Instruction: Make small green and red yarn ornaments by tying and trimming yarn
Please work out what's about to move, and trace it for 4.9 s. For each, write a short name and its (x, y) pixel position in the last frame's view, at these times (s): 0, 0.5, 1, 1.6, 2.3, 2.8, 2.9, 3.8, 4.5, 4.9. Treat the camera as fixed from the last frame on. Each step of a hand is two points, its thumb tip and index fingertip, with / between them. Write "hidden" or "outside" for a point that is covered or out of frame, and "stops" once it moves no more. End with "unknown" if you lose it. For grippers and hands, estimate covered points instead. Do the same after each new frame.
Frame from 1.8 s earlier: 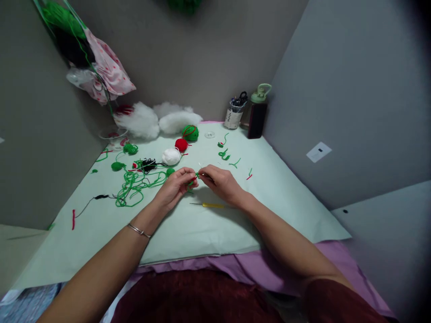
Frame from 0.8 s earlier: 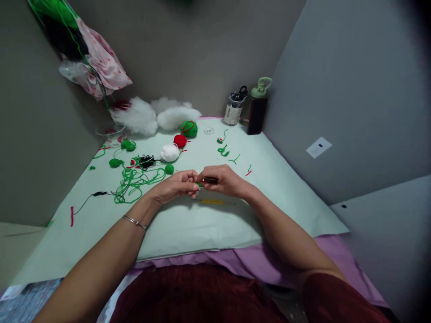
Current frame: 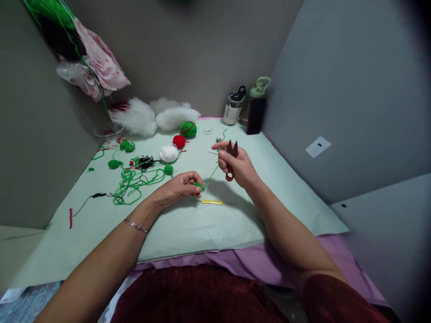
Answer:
dark thread snips with red loop: (231, 158) (228, 162) (222, 165) (222, 165) (218, 169) (211, 169) (209, 174) (209, 171) (233, 157) (222, 166)
small green crocheted ornament: (199, 187) (202, 184) (198, 179) (198, 179) (198, 181) (197, 177) (196, 178) (198, 177) stops
thin metal yarn needle: (212, 153) (203, 160) (206, 176) (206, 177) (203, 180) hidden hidden hidden hidden (206, 175)
left hand: (203, 190)/(200, 186) (203, 187)/(204, 183) (200, 182)/(200, 178) (199, 181)/(199, 179) (200, 184)/(200, 181) (199, 176)/(196, 174) (199, 176)/(196, 175) (200, 178)/(196, 178) (203, 183)/(201, 181) (201, 181)/(202, 178)
right hand: (219, 151)/(215, 148) (212, 162)/(210, 161) (208, 173)/(207, 175) (209, 173)/(208, 175) (205, 178)/(204, 180) (202, 172)/(196, 174) (201, 174)/(195, 175) (197, 170)/(196, 173) (221, 148)/(223, 150) (209, 171)/(207, 174)

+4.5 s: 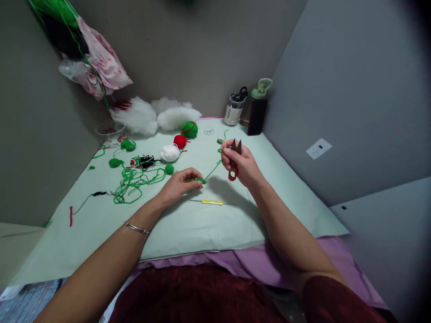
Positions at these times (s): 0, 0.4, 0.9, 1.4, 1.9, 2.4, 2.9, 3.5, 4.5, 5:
dark thread snips with red loop: (234, 158) (223, 166) (224, 167) (219, 169) (210, 176) (210, 178) (233, 160) (223, 166) (218, 169) (210, 175)
thin metal yarn needle: hidden (207, 175) (208, 176) (206, 174) (201, 170) (197, 166) (202, 170) (207, 175) hidden hidden
right hand: (223, 148)/(224, 151) (210, 171)/(208, 174) (210, 172)/(208, 174) (208, 173)/(206, 174) (201, 177)/(197, 178) (200, 172)/(200, 176) (222, 150)/(223, 152) (210, 172)/(208, 174) (208, 173)/(205, 175) (201, 177)/(196, 177)

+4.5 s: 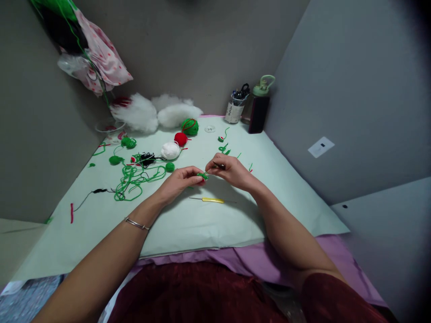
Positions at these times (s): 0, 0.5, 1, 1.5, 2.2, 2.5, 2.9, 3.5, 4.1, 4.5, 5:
dark thread snips with red loop: (220, 167) (211, 173) (218, 172) (237, 161) (225, 165) (221, 167) (225, 165) (223, 166) (218, 167) (211, 175) (211, 177)
thin metal yarn needle: hidden hidden (202, 161) (216, 148) (207, 171) (207, 173) (208, 172) (207, 173) hidden hidden hidden
right hand: (209, 171)/(206, 172) (202, 175)/(197, 175) (203, 164)/(205, 169) (220, 152)/(220, 154) (211, 169)/(209, 171) (210, 170)/(207, 173) (212, 169)/(209, 173) (210, 171)/(208, 174) (207, 170)/(206, 172) (203, 176)/(197, 175) (201, 174)/(199, 178)

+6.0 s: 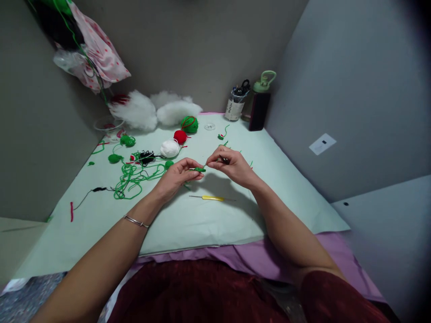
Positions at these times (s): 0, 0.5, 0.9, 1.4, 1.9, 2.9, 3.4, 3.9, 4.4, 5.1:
dark thread snips with red loop: (225, 161) (222, 162) (220, 164) (223, 163) (219, 164) (213, 166) (209, 175) (226, 168) (224, 159) (220, 164)
small green crocheted ornament: (199, 170) (201, 171) (202, 172) (202, 172) (202, 173) (202, 173) (203, 180) (203, 180) (198, 171) (198, 171)
thin metal yarn needle: (205, 166) (206, 167) (206, 168) (207, 168) hidden hidden hidden (208, 150) (203, 164) (203, 166)
left hand: (201, 172)/(199, 168) (200, 171)/(200, 169) (201, 173)/(201, 170) (201, 172)/(201, 170) (203, 173)/(200, 172) (202, 173)/(199, 172) (204, 178)/(201, 178) (205, 178)/(202, 176) (200, 169)/(199, 168) (199, 169)/(198, 167)
right hand: (208, 164)/(208, 166) (209, 165)/(207, 168) (207, 168)/(205, 171) (209, 166)/(208, 169) (206, 167)/(205, 169) (207, 166)/(199, 164) (202, 174)/(200, 177) (212, 155)/(213, 160) (209, 162)/(208, 164) (208, 165)/(207, 168)

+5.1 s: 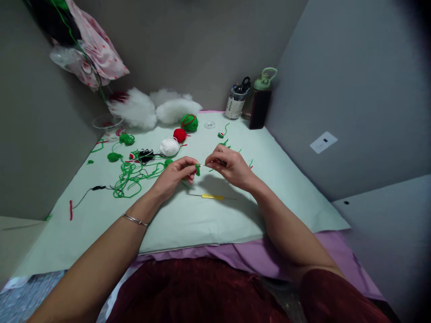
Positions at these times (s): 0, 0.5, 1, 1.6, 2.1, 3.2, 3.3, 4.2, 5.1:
dark thread snips with red loop: (220, 162) (217, 163) (210, 170) (208, 176) (222, 166) (220, 166) (216, 164) (206, 172) (211, 159)
small green crocheted ornament: (198, 170) (199, 169) (197, 175) (197, 180) (198, 178) (191, 166) (189, 166) (191, 165) (182, 159)
thin metal yarn needle: (203, 165) (202, 166) hidden hidden (206, 150) (203, 164) (203, 164) hidden hidden
left hand: (199, 167)/(198, 166) (200, 168)/(199, 167) (201, 170)/(198, 171) (201, 176)/(199, 174) (204, 175)/(197, 173) (197, 167)/(194, 169) (197, 167)/(194, 167) (198, 166)/(195, 166) (190, 160)/(188, 159)
right hand: (208, 164)/(206, 167) (204, 165)/(205, 167) (202, 171)/(197, 170) (199, 171)/(196, 174) (208, 152)/(212, 156) (211, 162)/(211, 166) (208, 166)/(211, 166) (198, 163)/(199, 178) (208, 161)/(205, 162)

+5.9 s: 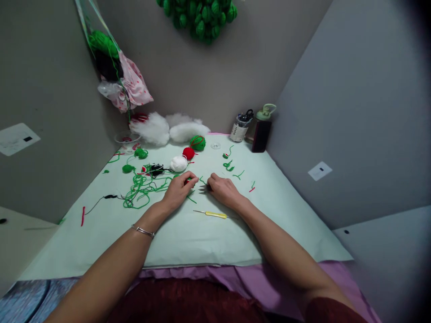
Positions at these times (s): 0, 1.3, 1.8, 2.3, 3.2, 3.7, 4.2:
dark thread snips with red loop: (205, 188) (229, 171) (217, 181) (217, 182) (217, 181) (217, 176) (222, 190)
small green crocheted ornament: (189, 180) (192, 185) (140, 154) (140, 154) (140, 153) (140, 153) hidden
tangled loose green yarn: (142, 190) (142, 190) (142, 190) (142, 190) (147, 186) (141, 186) (153, 189)
left hand: (198, 179)/(196, 184) (200, 184)/(199, 188) (145, 155)/(142, 159) (156, 152)/(155, 155) (146, 193)/(140, 195) (139, 158)/(137, 160) (168, 147)/(165, 147)
right hand: (210, 187)/(209, 188) (224, 171)/(221, 166) (217, 184)/(212, 183) (218, 184)/(214, 184) (216, 184)/(214, 185) (212, 180)/(210, 182) (216, 197)/(216, 196)

